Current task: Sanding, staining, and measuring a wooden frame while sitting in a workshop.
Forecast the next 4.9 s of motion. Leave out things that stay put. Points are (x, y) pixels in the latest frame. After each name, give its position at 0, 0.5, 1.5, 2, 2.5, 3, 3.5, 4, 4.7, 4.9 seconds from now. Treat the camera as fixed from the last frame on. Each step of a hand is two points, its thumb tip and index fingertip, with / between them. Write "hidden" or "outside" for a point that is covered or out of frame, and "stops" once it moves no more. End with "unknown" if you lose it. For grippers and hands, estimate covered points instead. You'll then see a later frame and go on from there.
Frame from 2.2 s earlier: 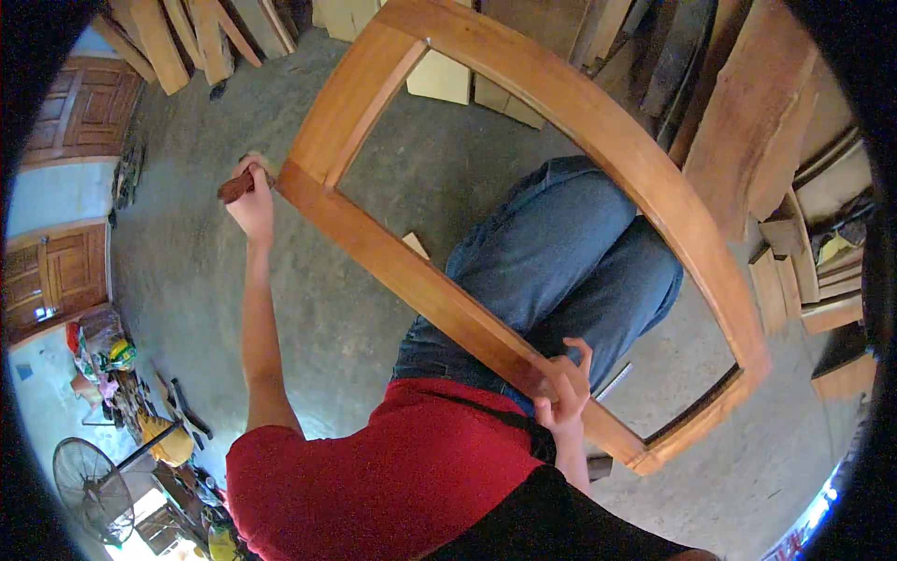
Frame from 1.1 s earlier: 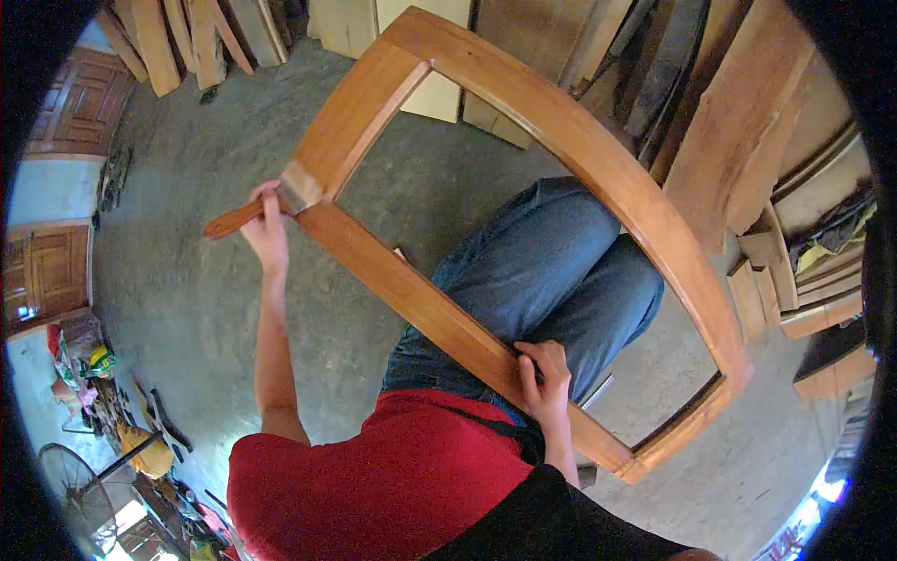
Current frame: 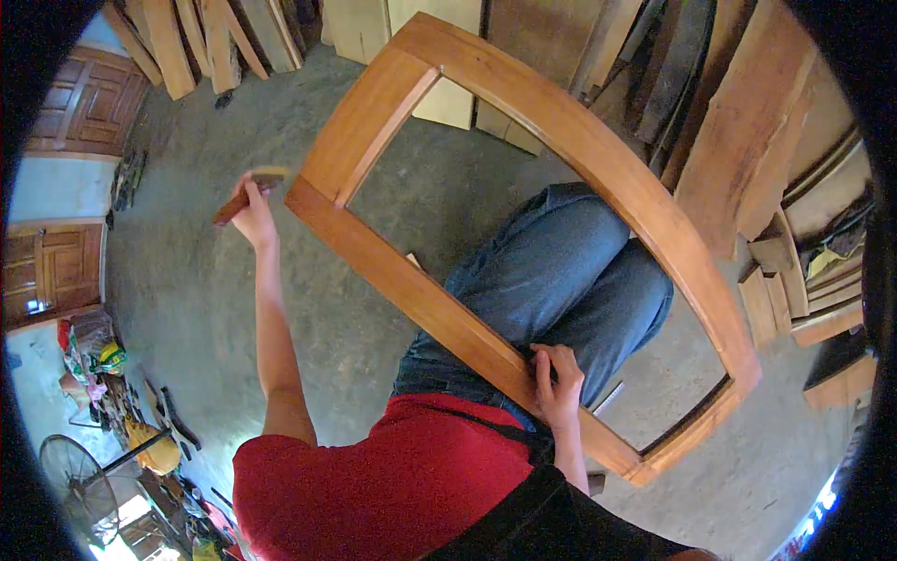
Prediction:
wooden-handled paintbrush: (249, 195) (396, 69) (369, 66) (289, 116) (313, 152) (374, 115) (567, 183) (616, 261) (590, 254) (588, 255)
left hand: (250, 178)/(252, 171) (405, 56)/(412, 52) (393, 58)/(397, 54) (295, 100)/(303, 94) (326, 139)/(336, 138) (382, 111)/(381, 89) (575, 185)/(595, 167) (622, 269)/(648, 263) (594, 259)/(622, 257) (594, 259)/(622, 257)
right hand: (542, 356)/(538, 350) (543, 354)/(539, 350) (542, 358)/(539, 354) (543, 354)/(538, 350) (541, 354)/(540, 351) (543, 357)/(539, 352) (560, 348)/(592, 314) (631, 361)/(680, 346) (548, 448)/(549, 435) (549, 447)/(552, 435)

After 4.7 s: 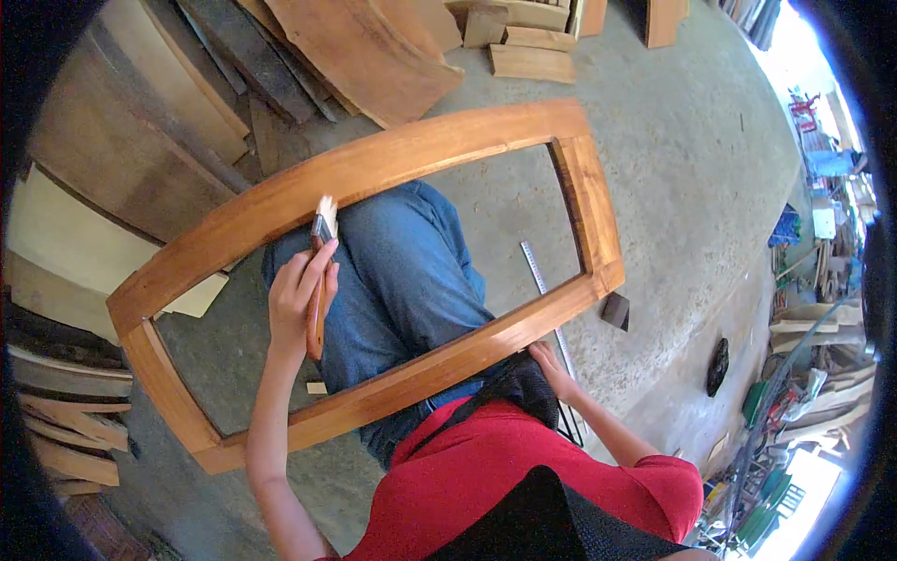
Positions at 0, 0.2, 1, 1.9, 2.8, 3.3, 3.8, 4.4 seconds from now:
wooden-handled paintbrush: (320, 273) (319, 276) (376, 261) (584, 155) (615, 267) (486, 319) (337, 360) (194, 438)
left hand: (332, 266)/(335, 243) (331, 267)/(333, 243) (378, 267)/(382, 218) (368, 370)/(362, 351) (361, 369)/(361, 352) (381, 368)/(371, 349) (357, 373)/(344, 367) (197, 427)/(196, 425)
right hand: (533, 356)/(525, 345) (531, 356)/(523, 345) (386, 286)/(357, 271) (581, 166)/(587, 160) (609, 270)/(614, 265) (475, 317)/(480, 314) (368, 359)/(363, 350) (428, 302)/(418, 303)

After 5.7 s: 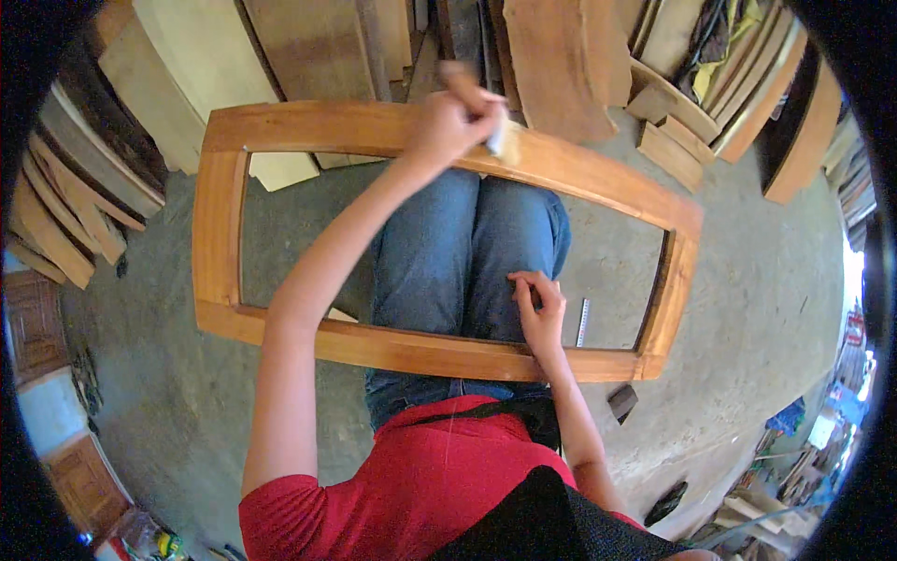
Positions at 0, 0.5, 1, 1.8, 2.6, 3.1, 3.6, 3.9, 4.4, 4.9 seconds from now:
wooden-handled paintbrush: (481, 112) (243, 133) (554, 170) (750, 349) (526, 387) hidden hidden hidden hidden hidden
long metal ruler: (580, 337) (580, 337) (580, 337) (580, 337) (580, 337) (570, 336) (688, 344) (711, 250) (477, 158) (441, 144)
left hand: (499, 111)/(497, 106) (257, 121)/(247, 111) (542, 180)/(550, 160) (465, 370)/(483, 339) (459, 359)/(473, 326) (475, 366)/(477, 331) (482, 364)/(485, 332) (468, 285)/(468, 247) (285, 132)/(282, 122) (227, 122)/(225, 113)
right hand: (520, 283)/(515, 283) (523, 281)/(518, 283) (523, 278)/(522, 273) (737, 345)/(754, 339) (539, 355)/(558, 353) (560, 349)/(574, 343) (674, 342)/(682, 340) (695, 243)/(711, 226) (466, 160)/(446, 120) (564, 171)/(572, 131)

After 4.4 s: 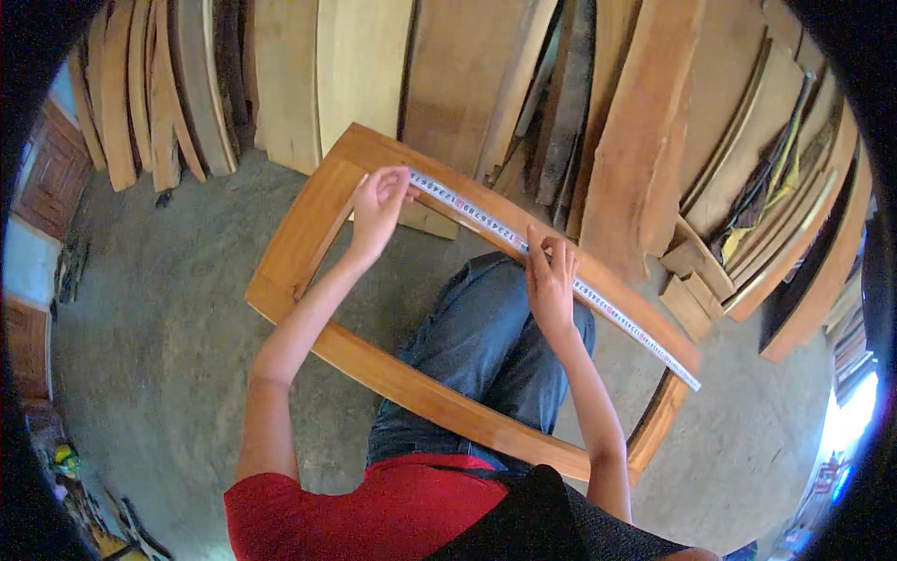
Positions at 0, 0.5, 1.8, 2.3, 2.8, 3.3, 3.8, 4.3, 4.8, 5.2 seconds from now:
long metal ruler: (554, 266) (525, 246) (552, 234) (543, 224) (538, 231) stops
left hand: (408, 178)/(404, 168) (349, 138)/(348, 129) (339, 121)/(335, 121) (342, 122)/(337, 124) (338, 127)/(337, 121) (334, 127)/(332, 122) (329, 127)/(325, 121) (334, 129)/(328, 127) stops
right hand: (535, 265)/(535, 228) (605, 296)/(622, 267) (697, 336)/(694, 332) (681, 324)/(683, 323) (683, 329)/(681, 334) (680, 334)/(681, 333) stops

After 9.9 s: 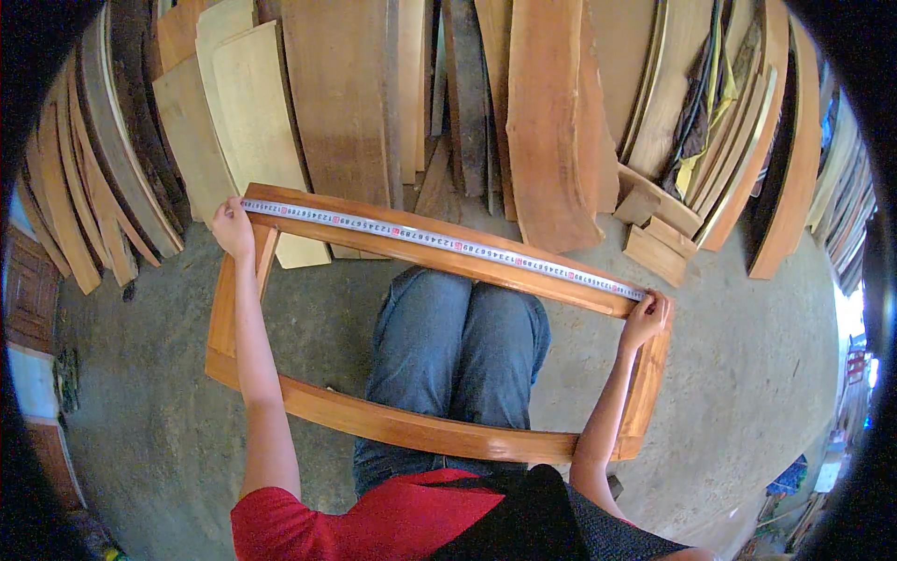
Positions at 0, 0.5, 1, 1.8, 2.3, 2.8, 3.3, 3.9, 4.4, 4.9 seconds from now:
long metal ruler: (448, 243) (449, 243) (449, 243) (451, 247) (449, 246) (451, 250) (309, 227) (87, 350) hidden (193, 337)
left hand: (232, 196)/(236, 198) (231, 195)/(236, 199) (232, 196)/(237, 198) (244, 189)/(238, 199) (416, 259)/(406, 247) (411, 232)/(427, 278) (215, 195)/(248, 188) unknown

